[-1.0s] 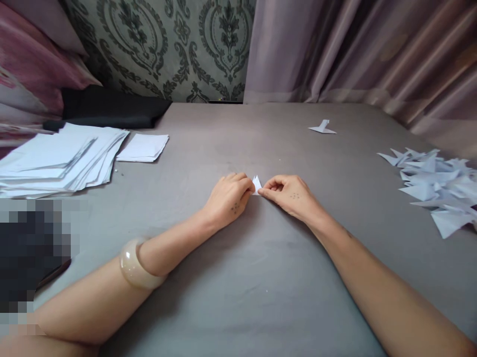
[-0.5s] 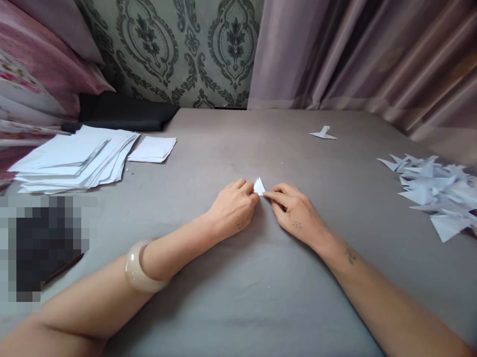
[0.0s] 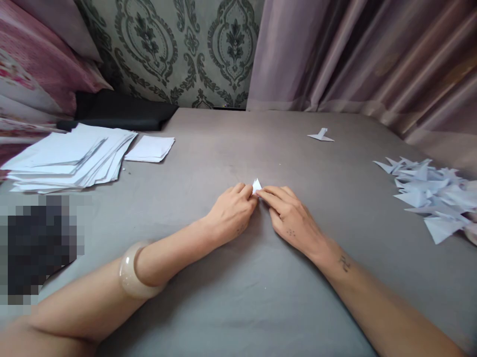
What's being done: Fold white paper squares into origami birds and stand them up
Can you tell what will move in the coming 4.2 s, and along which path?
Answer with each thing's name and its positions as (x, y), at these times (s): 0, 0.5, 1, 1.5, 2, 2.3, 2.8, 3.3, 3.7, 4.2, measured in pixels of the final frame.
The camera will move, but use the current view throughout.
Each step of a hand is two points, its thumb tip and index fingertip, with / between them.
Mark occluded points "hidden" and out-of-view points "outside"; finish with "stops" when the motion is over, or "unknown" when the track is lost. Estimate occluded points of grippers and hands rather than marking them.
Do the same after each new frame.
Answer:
white origami paper bird: (256, 187) (255, 188) (256, 190) (257, 189) (254, 192) (250, 198) (254, 189) (257, 198) stops
left hand: (249, 206)/(252, 205) (245, 203)/(250, 206) (241, 195)/(251, 194) (243, 192)/(253, 192) (242, 190)/(251, 189) (246, 192)/(251, 189) (243, 186)/(250, 182) (250, 196)/(255, 194) (255, 196)/(261, 197) (255, 194)/(253, 199)
right hand: (274, 205)/(253, 194) (270, 204)/(252, 197) (275, 206)/(256, 201) (274, 201)/(261, 192) (275, 203)/(258, 191) (276, 212)/(254, 206) (262, 198)/(255, 200) (265, 206)/(256, 204) (266, 208)/(257, 206) (264, 196)/(261, 198)

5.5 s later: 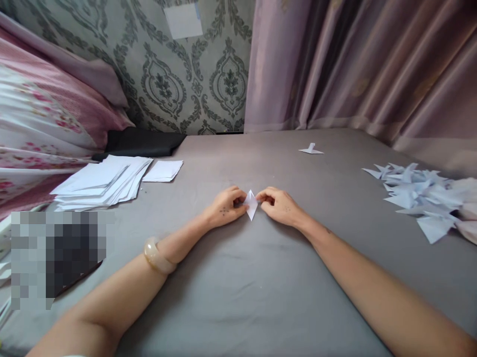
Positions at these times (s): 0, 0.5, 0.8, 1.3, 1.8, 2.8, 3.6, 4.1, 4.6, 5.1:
left hand: (246, 206)/(246, 206) (233, 195)/(239, 189) (243, 200)/(247, 194) (254, 200)/(252, 201) (252, 201)/(252, 202) (251, 199)/(252, 204) (252, 199)/(254, 201) stops
right hand: (264, 204)/(256, 202) (270, 197)/(261, 192) (269, 198)/(260, 194) (265, 202)/(257, 199) (260, 200)/(255, 200) (248, 188)/(253, 201) (253, 195)/(254, 202) (251, 195)/(254, 200) (252, 198)/(259, 202) (251, 198)/(259, 201)

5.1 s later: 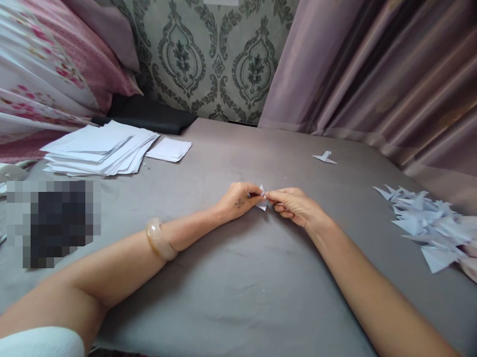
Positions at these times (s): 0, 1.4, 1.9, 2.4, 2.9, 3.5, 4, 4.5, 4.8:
right hand: (263, 196)/(270, 201) (265, 198)/(272, 201) (265, 198)/(271, 202) (266, 200)/(276, 202) (268, 199)/(276, 200) (269, 198)/(277, 201) (270, 200)/(279, 201) (271, 197)/(267, 191) (268, 195)/(263, 192)

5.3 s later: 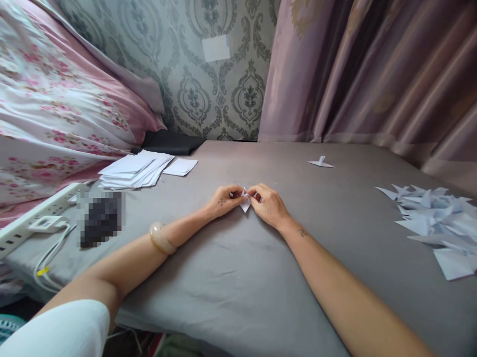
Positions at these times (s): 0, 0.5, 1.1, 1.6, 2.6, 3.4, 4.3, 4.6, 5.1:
left hand: (248, 198)/(246, 199) (249, 197)/(246, 198) (247, 193)/(245, 196) (239, 193)/(237, 189) (236, 193)/(239, 192) (244, 199)/(243, 195) (242, 199)/(243, 200) stops

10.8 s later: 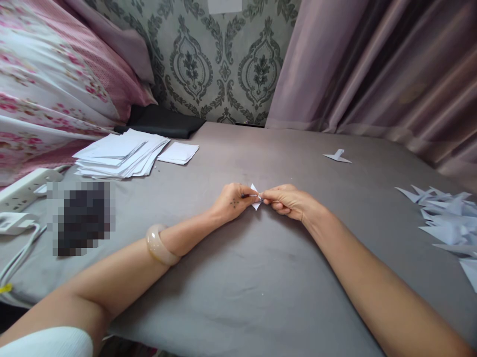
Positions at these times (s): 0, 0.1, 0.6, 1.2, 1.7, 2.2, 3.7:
white origami paper bird: (256, 197) (257, 197) (258, 198) (248, 185) (249, 185) (251, 185) (247, 184)
left hand: (260, 198)/(261, 199) (260, 197)/(261, 198) (259, 198)/(262, 200) (247, 183)/(250, 183) (235, 180)/(242, 178) (241, 185)/(247, 186) (226, 179)/(238, 180)
right hand: (262, 197)/(266, 200) (263, 197)/(266, 199) (263, 196)/(268, 198) (268, 183)/(269, 187) (267, 188)/(263, 188) (259, 195)/(254, 191) (251, 187)/(253, 192)

